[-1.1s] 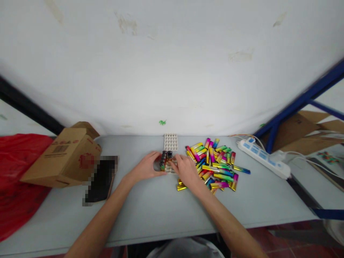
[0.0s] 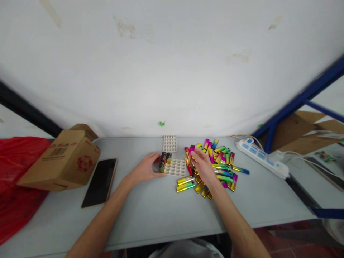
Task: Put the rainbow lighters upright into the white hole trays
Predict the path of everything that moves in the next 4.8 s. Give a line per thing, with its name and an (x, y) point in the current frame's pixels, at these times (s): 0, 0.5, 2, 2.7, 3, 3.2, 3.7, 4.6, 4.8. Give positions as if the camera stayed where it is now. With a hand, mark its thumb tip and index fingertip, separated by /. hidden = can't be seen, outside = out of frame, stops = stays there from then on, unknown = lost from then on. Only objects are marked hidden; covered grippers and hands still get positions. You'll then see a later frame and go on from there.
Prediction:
pink rainbow lighter: (190, 154) (184, 161) (179, 163) (169, 162) stops
gold rainbow lighter: hidden hidden hidden hidden (189, 154) (191, 156) (190, 153) (190, 161) (188, 161)
right hand: (191, 152)/(192, 150) (182, 158)/(181, 158) (175, 163)/(176, 167) (168, 163)/(172, 165) (175, 162)/(177, 165) (189, 156)/(188, 155) (190, 154)/(189, 153) (191, 151)/(189, 154) (186, 153)/(185, 158)

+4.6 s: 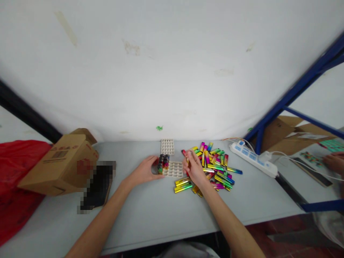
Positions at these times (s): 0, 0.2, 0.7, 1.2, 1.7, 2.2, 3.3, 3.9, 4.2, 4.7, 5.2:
gold rainbow lighter: (187, 161) (185, 161) (185, 165) (182, 162) (174, 166) (167, 165) stops
red rainbow lighter: (185, 154) (185, 154) (185, 154) (185, 154) (185, 154) (185, 154) (185, 153) (190, 157) (190, 159) (187, 161) (178, 163)
right hand: (187, 152)/(186, 156) (183, 154)/(182, 159) (183, 153)/(185, 168) (184, 153)/(180, 166) (174, 163)/(176, 169) (165, 170)/(168, 170) (184, 157)/(182, 152) (184, 153)/(189, 165) (184, 156)/(187, 166) (181, 159)/(184, 167) (173, 164)/(176, 171)

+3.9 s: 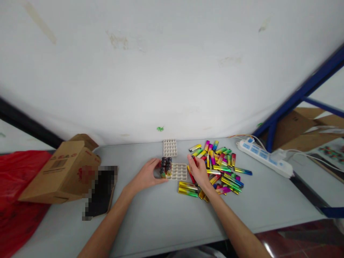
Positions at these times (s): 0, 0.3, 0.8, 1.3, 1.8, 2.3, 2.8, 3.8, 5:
red rainbow lighter: (193, 161) (193, 163) (191, 164) (181, 168) (170, 171) stops
green-gold rainbow lighter: (188, 192) (188, 192) (188, 192) (188, 192) (188, 192) (188, 192) (189, 192) (193, 156) (186, 163)
right hand: (187, 155)/(193, 167) (187, 159)/(191, 168) (185, 161)/(188, 169) (176, 168)/(179, 174) (171, 177)/(171, 176) (171, 175)/(177, 178) (192, 197)/(190, 194) (191, 147)/(190, 152) (184, 153)/(184, 168)

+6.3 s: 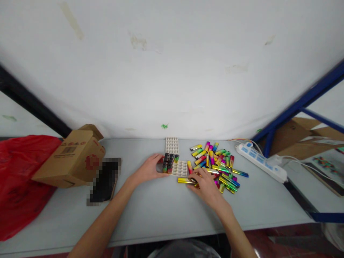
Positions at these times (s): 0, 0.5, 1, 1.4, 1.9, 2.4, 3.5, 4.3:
gold rainbow lighter: (187, 181) (191, 168) (188, 158) (190, 161) (189, 162) (188, 161) (176, 162) (176, 157)
silver-gold rainbow lighter: (196, 147) (196, 147) (196, 147) (196, 147) (196, 147) (196, 147) (196, 147) (197, 139)
right hand: (190, 181)/(189, 176) (192, 170)/(193, 166) (184, 149)/(186, 159) (182, 158)/(187, 168) (181, 159)/(187, 169) (183, 158)/(183, 164) (177, 163)/(181, 169) (193, 141)/(192, 142)

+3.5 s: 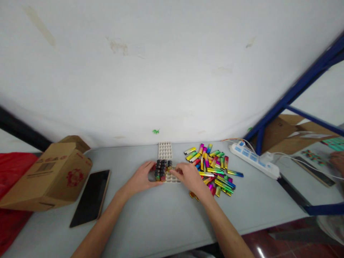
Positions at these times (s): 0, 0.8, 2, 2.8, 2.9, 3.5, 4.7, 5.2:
silver-gold rainbow lighter: (190, 150) (190, 143) (185, 160) (172, 166) (171, 166) (168, 166) stops
green-gold rainbow lighter: (191, 156) (191, 156) (191, 156) (191, 156) (191, 156) (189, 158) (182, 161) (182, 165)
right hand: (171, 170)/(176, 175) (187, 144)/(186, 146) (180, 159)/(186, 167) (170, 166)/(175, 172) (170, 167)/(173, 171) (188, 159)/(185, 156) (180, 154)/(179, 164) (181, 156)/(182, 171)

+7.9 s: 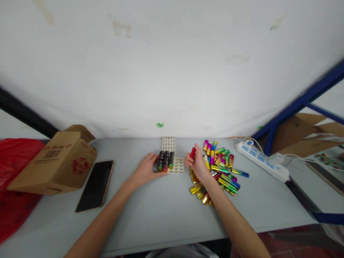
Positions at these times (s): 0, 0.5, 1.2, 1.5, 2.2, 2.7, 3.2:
red-gold rainbow lighter: (192, 154) (189, 161) (187, 162) (182, 159) (170, 166) stops
right hand: (194, 141)/(193, 161) (187, 154)/(189, 166) (186, 151)/(186, 167) (180, 159)/(178, 165) (169, 170)/(177, 174) (205, 142)/(206, 140) (201, 143)/(201, 139)

